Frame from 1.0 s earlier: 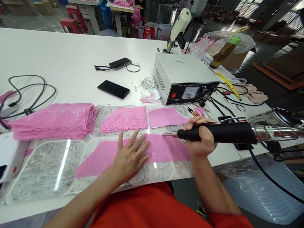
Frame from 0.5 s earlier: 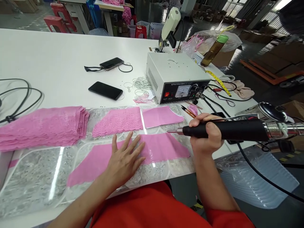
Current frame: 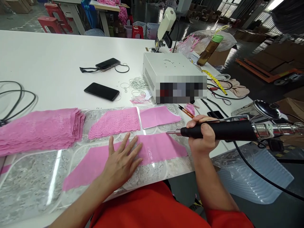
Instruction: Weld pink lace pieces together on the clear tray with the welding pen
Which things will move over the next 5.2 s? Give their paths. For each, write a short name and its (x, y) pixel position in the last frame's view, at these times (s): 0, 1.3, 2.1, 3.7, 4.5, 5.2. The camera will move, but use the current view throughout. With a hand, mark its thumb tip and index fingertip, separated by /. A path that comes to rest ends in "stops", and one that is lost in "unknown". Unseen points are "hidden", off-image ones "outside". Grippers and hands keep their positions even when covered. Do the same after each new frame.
black welding pen: (222, 131) (276, 143) (291, 149) (189, 191) stops
layered pink lace panel: (161, 147) (161, 147) (161, 147) (122, 149) (109, 165) (85, 153)
layered pink lace panel: (90, 165) (90, 165) (90, 165) (90, 165) (112, 166) (95, 150)
left hand: (140, 156)/(142, 145) (147, 170)/(154, 158) (148, 172)/(154, 159) (102, 147)/(102, 148) (68, 184)/(76, 176) (27, 155)/(33, 158)
right hand: (202, 125)/(201, 123) (229, 137)/(225, 134) (243, 144)/(237, 141) unknown

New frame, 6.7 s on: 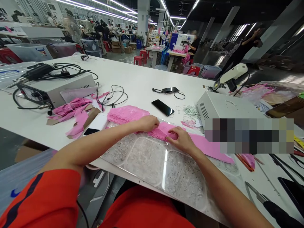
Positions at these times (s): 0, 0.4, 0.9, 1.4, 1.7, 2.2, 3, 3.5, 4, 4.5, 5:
pink lace piece: (164, 130) (161, 138) (147, 156) stops
pink lace piece: hidden hidden hidden hidden hidden (166, 133) (176, 129) (225, 164) (233, 181) (224, 182) (224, 182)
plain pink mesh piece: (210, 148) (210, 148) (210, 148) (210, 148) (210, 148) (210, 148) (210, 148) (210, 148) (210, 148) (211, 148) (205, 143)
left hand: (154, 125)/(155, 130) (138, 139)/(137, 144) (148, 130)/(149, 134) (150, 129)/(150, 133) (150, 128)/(149, 132) (150, 128)/(150, 131) (181, 137)/(171, 135) (185, 160)/(182, 161) (185, 166)/(185, 168) (194, 148)/(193, 150) (198, 140)/(195, 142)
right hand: (167, 136)/(168, 133) (172, 150)/(167, 149) (163, 134)/(161, 134) (163, 135)/(161, 135) (163, 134)/(161, 135) (156, 131)/(154, 133) (176, 118)/(176, 121) (238, 161)/(235, 164) (227, 182)/(228, 185) (222, 158)/(219, 158) (207, 152)/(204, 152)

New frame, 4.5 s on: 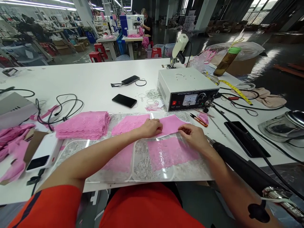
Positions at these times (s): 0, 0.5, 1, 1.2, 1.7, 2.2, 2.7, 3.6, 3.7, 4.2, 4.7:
plain pink mesh piece: (171, 125) (166, 123) (154, 130) (158, 135) (163, 139) (157, 143) (156, 141) (169, 141) (170, 145) (165, 145) (165, 146)
plain pink mesh piece: hidden hidden (156, 131) (160, 136) (165, 140) (158, 144) (157, 143) (170, 143) (171, 147) (166, 148) (165, 149)
left hand: (159, 131)/(159, 133) (158, 123)/(156, 126) (148, 125)/(145, 128) (151, 144)/(148, 141) (157, 146)/(155, 146) (145, 124)/(150, 127) (150, 130)/(151, 129) (154, 152)/(154, 157) (155, 154)/(154, 160) (154, 152)/(155, 158) (154, 151)/(158, 155)
right hand: (180, 130)/(178, 131) (169, 130)/(167, 131) (166, 128)/(163, 129) (164, 136)/(163, 138) (168, 143)/(166, 145) (167, 128)/(163, 124) (166, 129)/(163, 126) (187, 138)/(188, 141) (191, 144)/(191, 147) (173, 154)/(171, 150) (180, 141)/(173, 138)

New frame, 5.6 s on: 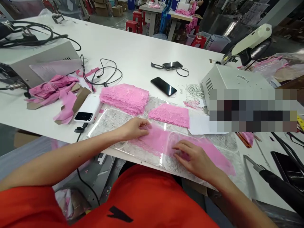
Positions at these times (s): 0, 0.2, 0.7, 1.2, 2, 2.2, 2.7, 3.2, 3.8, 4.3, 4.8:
plain pink mesh piece: (156, 138) (154, 138) (149, 140) (149, 138) (142, 128) stops
plain pink mesh piece: (213, 154) (213, 154) (213, 154) (213, 154) (200, 150) (210, 151) (208, 150) (206, 152) (203, 154) stops
left hand: (148, 134)/(151, 131) (143, 132)/(148, 129) (132, 132)/(138, 125) (132, 132)/(136, 124) (166, 146)/(173, 145) (193, 158)/(200, 155) (196, 166)/(206, 166) (197, 168)/(206, 162) (190, 156)/(188, 157) (189, 160)/(186, 161) (198, 160)/(205, 162)
right hand: (176, 151)/(172, 150) (174, 153)/(171, 155) (171, 140)/(169, 140) (170, 134)/(169, 137) (228, 154)/(223, 151) (237, 162)/(231, 158) (237, 161)/(235, 163) (240, 171)/(241, 176) (239, 171)/(239, 175) (241, 172)/(240, 175) (244, 171)/(240, 169)

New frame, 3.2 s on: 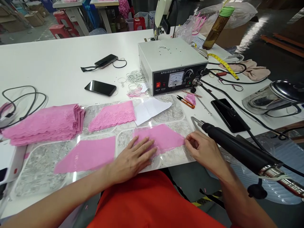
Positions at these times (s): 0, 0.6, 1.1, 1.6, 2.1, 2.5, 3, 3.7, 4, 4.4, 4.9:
black welding pen: (237, 149) (237, 149) (237, 149) (237, 149) (237, 149) (237, 149) (250, 151) (271, 153) (266, 152) (261, 150) (261, 153)
plain pink mesh piece: (159, 137) (159, 139) (159, 140) (159, 139) (163, 139) stops
left hand: (148, 161)/(156, 150) (138, 153)/(139, 154) (138, 158)/(139, 159) (145, 154)/(154, 151) (162, 149)/(171, 139) (162, 148)/(171, 137) (163, 149)/(171, 138) stops
right hand: (186, 140)/(188, 144) (185, 140)/(188, 142) (186, 141)/(188, 143) (188, 138)/(187, 137) (188, 141)/(184, 140) (188, 143)/(184, 137) unknown

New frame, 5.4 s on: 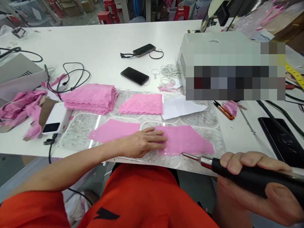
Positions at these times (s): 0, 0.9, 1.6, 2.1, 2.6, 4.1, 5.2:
black welding pen: (261, 181) (231, 183) (212, 186) (202, 182) (190, 183) (114, 165) hidden
left hand: (153, 148)/(165, 149) (156, 153)/(162, 153) (149, 151)/(163, 155) (149, 151)/(163, 155) (140, 144)/(154, 146) unknown
right hand: (269, 184)/(261, 167) (229, 177)/(224, 162) (219, 179)/(213, 163) (210, 176)/(206, 161) (208, 179)/(205, 165) (150, 159)/(147, 148) unknown

